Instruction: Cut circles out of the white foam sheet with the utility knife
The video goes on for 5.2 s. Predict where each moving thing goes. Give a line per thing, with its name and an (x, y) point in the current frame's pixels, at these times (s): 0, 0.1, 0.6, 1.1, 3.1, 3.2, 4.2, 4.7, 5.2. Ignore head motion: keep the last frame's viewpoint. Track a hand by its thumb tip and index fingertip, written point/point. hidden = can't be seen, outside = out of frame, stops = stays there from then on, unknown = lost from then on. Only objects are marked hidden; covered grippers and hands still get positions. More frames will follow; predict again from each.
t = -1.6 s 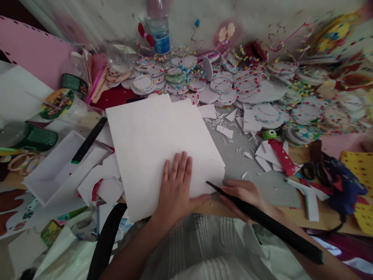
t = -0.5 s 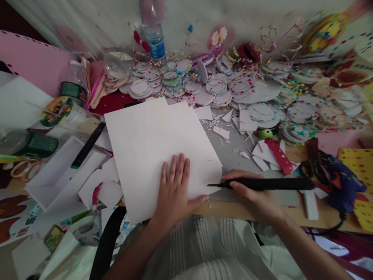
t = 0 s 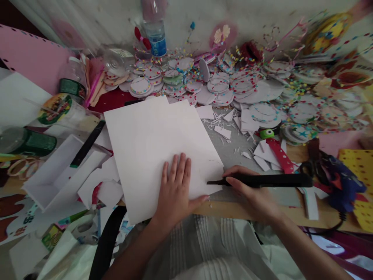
white foam sheet: (159, 152) (159, 152) (159, 152) (159, 152) (176, 184) (182, 187) (232, 234) (231, 224) (231, 219)
black utility knife: (261, 181) (261, 181) (261, 178) (263, 177) (245, 157) (245, 157) hidden hidden hidden
white foam circle: hidden hidden hidden hidden (98, 159) (111, 160) (185, 194) (187, 179) (177, 177)
right hand: (226, 177)/(224, 179) (224, 177)/(224, 179) (225, 178)/(226, 181) (230, 178)/(230, 181) (239, 183)/(231, 174) (243, 181)/(235, 175) (186, 184)/(184, 177) (184, 167)/(186, 166) (199, 158)/(200, 163)

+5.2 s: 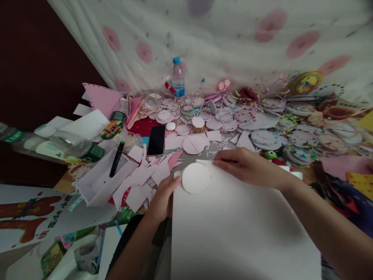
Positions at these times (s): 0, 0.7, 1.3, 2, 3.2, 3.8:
white foam sheet: (242, 224) (249, 239) (244, 232) (244, 234) (245, 238) (250, 235)
white foam circle: (196, 178) (197, 188) (197, 186) (196, 185) (198, 191) (197, 184)
left hand: (182, 175)/(188, 178) (202, 182)/(201, 183) (202, 180)/(202, 184) (202, 194)/(199, 186) (204, 197)/(200, 191) (197, 180)/(198, 174)
right hand: (212, 163)/(213, 169) (223, 176)/(221, 180) (218, 168)/(216, 173) (219, 169)/(218, 175) (223, 173)/(220, 179) (222, 172)/(220, 175)

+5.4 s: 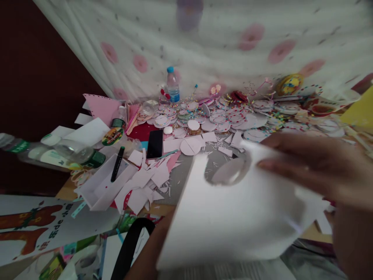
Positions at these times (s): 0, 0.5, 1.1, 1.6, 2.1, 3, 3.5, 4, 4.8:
white foam sheet: (236, 208) (59, 87) (199, 207) (197, 208) (202, 198) stops
black utility knife: hidden (281, 191) (281, 191) (253, 170) (257, 162) (247, 167) (244, 183) (240, 184) (235, 170)
white foam circle: (228, 171) (228, 171) (228, 171) (228, 171) (211, 165) (211, 164) (213, 163) (214, 163) (214, 168)

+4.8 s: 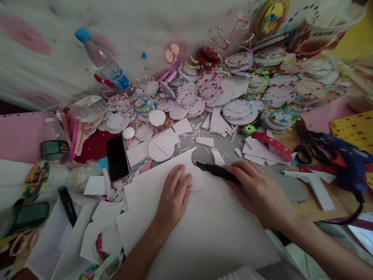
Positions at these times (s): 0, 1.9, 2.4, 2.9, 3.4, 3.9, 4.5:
black utility knife: (220, 173) (224, 179) (224, 175) (224, 171) (224, 169) (225, 170) (229, 165)

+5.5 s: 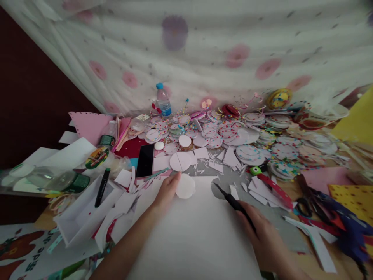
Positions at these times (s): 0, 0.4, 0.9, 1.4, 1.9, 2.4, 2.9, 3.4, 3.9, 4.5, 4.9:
black utility knife: (235, 205) (229, 188) (210, 235) (218, 238) (228, 212) (215, 212) (216, 207) (218, 216) (220, 220) (224, 213) (225, 211)
white foam circle: (185, 186) (186, 182) (188, 216) (187, 221) (188, 222) (192, 220) (193, 221) (194, 223) (195, 221) (199, 208) (200, 210)
left hand: (183, 172)/(185, 180) (189, 168)/(189, 182) (177, 199)/(179, 215) (177, 202)/(176, 221) (178, 201)/(175, 219) (182, 207)/(181, 215) (193, 219)/(187, 219) (195, 216)/(187, 215) (190, 210)/(189, 206) (155, 156)/(142, 151) (157, 151)/(143, 148)
right hand: (239, 214)/(233, 204) (230, 196)/(227, 184) (213, 245)/(207, 225) (220, 245)/(214, 226) (227, 221)/(225, 210) (199, 215)/(203, 215) (202, 213)/(206, 217) (204, 218)/(208, 222) (206, 223)/(211, 224) (209, 210)/(213, 213) (210, 209)/(214, 214)

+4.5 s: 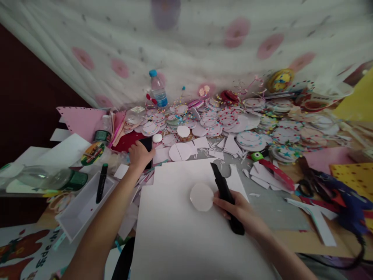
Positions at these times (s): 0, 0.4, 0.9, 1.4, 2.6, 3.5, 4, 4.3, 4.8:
black utility knife: (227, 199) (228, 198) (228, 197) (225, 198) (236, 200) (216, 215) (213, 217) stops
white foam circle: (202, 197) (203, 198) (202, 198) (200, 197) (199, 205) (192, 205) (198, 203) stops
left hand: (154, 149)/(140, 144) (156, 144)/(140, 141) (156, 144)/(139, 141) (205, 211)/(192, 178) (211, 221)/(195, 182) (201, 215)/(201, 194) (202, 213)/(210, 207) (203, 214)/(209, 209) (202, 214)/(212, 205)
right hand: (212, 197)/(215, 201) (213, 197)/(217, 201) (213, 196)/(217, 201) (212, 197)/(213, 201) (221, 197)/(219, 196) (217, 221)/(215, 215) (213, 225)/(213, 214) stops

